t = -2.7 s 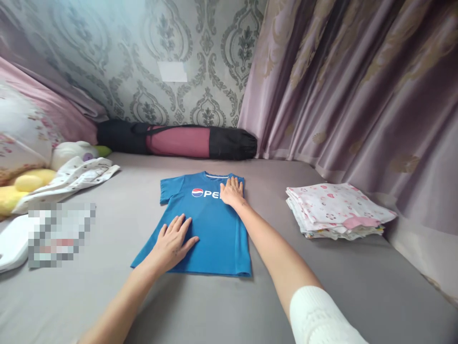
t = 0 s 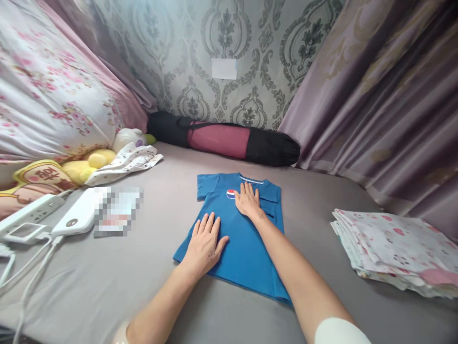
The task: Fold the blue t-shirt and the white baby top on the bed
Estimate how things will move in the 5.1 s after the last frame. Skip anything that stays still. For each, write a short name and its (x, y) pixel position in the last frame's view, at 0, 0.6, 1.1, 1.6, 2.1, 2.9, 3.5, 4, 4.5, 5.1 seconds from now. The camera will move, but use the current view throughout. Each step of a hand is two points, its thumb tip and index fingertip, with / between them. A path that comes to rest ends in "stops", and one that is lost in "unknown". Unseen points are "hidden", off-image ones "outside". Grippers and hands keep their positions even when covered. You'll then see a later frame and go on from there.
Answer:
left hand: (226, 236)/(219, 219) (229, 241)/(226, 221) (230, 241)/(226, 220) (210, 224)/(210, 218) (197, 223)/(193, 225) (198, 223)/(199, 226) (209, 233)/(212, 234) (207, 229)/(213, 230) (215, 240)/(215, 238) (215, 237)/(219, 236)
right hand: (236, 192)/(242, 184) (225, 193)/(229, 184) (222, 180)/(224, 174) (219, 182)/(220, 180) (195, 190)/(200, 185) (222, 181)/(220, 182) (235, 190)/(234, 189) (240, 194)/(240, 192) unknown

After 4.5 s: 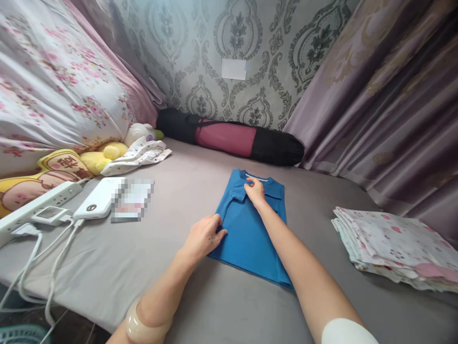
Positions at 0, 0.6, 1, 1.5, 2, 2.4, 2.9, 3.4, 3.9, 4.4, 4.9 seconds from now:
left hand: (224, 230)/(223, 229) (224, 227)/(228, 227) (227, 226)/(230, 220) (232, 230)/(229, 215) (226, 226)/(228, 215) (218, 221)/(222, 213) (217, 219)/(220, 213) (218, 220)/(220, 214) (218, 220)/(220, 214) (221, 222)/(224, 216) (223, 224)/(226, 217)

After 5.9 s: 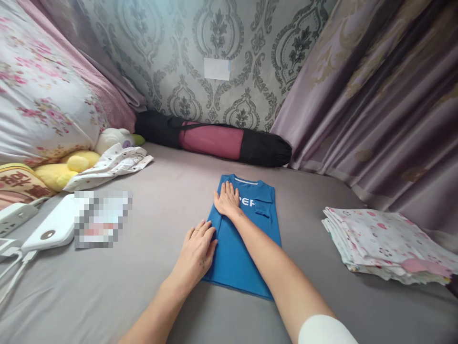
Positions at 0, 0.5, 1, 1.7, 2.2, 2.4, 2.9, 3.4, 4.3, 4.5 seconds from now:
left hand: (214, 240)/(217, 231) (214, 239)/(217, 230) (214, 239)/(218, 230) (216, 240)/(220, 231) (219, 243)/(222, 233) (220, 244)/(223, 233) (218, 241)/(219, 230) (210, 235)/(207, 227) (226, 265)/(225, 249) (225, 281)/(227, 247)
right hand: (215, 191)/(224, 184) (215, 181)/(220, 176) (216, 183)/(220, 178) (221, 185)/(223, 181) (259, 194)/(263, 188) (255, 199)/(261, 192) (260, 199)/(262, 193) (268, 242)/(273, 224) (254, 286)/(261, 253) (261, 298)/(262, 260)

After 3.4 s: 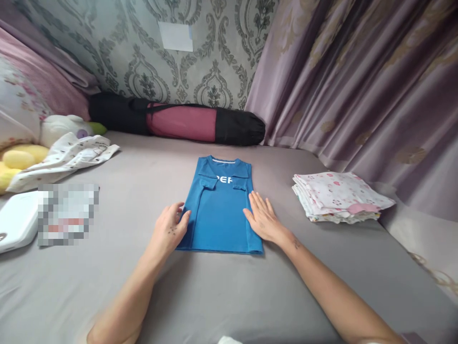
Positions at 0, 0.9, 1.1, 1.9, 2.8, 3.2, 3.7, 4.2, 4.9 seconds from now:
left hand: (189, 211)/(186, 206) (202, 231)/(203, 221) (202, 243)/(205, 218) (192, 223)/(195, 218) (199, 213)/(194, 218) (196, 213)/(192, 211) (190, 213)/(192, 211) (178, 212)/(183, 204) (219, 233)/(222, 215)
right hand: (244, 210)/(250, 195) (232, 246)/(238, 220) (237, 253)/(239, 225) (247, 253)/(241, 231) (247, 239)/(244, 234) (256, 229)/(250, 224) (257, 217)/(247, 218) (259, 214)/(253, 214) (231, 244)/(222, 223)

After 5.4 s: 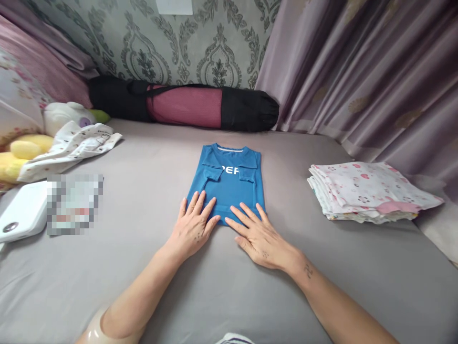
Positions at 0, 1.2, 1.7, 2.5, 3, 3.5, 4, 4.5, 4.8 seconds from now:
blue Pepsi t-shirt: (228, 187) (228, 187) (228, 187) (228, 188) (228, 186) (229, 183) (227, 213) (226, 218) (227, 206)
left hand: (218, 218)/(215, 200) (208, 211)/(203, 194) (208, 212)/(202, 194) (219, 223)/(220, 222) (216, 219)/(219, 214) (188, 215)/(204, 201) (170, 251)/(200, 242) (186, 224)/(187, 228) (196, 191)/(191, 199)
right hand: (237, 238)/(225, 219) (244, 227)/(238, 206) (251, 218)/(252, 197) (240, 230)/(234, 223) (252, 217)/(241, 211) (264, 216)/(248, 206) (279, 258)/(252, 249) (270, 232)/(262, 228) (262, 199)/(259, 199)

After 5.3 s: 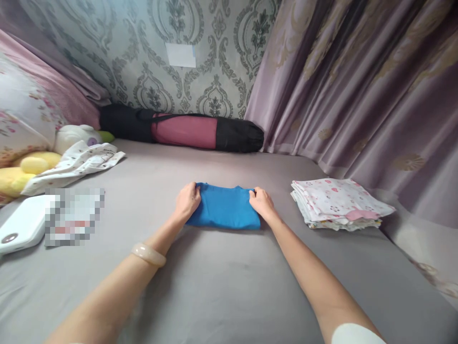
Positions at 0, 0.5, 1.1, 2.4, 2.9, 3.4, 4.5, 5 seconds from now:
left hand: (198, 188)/(199, 192) (199, 185)/(199, 189) (194, 183)/(193, 184) (220, 195)/(221, 187) (220, 196)/(221, 188) (216, 194)/(211, 186) (209, 191)/(204, 183) (208, 192)/(201, 184)
right hand: (252, 192)/(251, 195) (251, 189)/(252, 191) (253, 188)/(254, 191) (223, 199)/(223, 187) (222, 199)/(221, 188) (226, 198)/(228, 188) (232, 196)/(235, 187) (239, 194)/(246, 187)

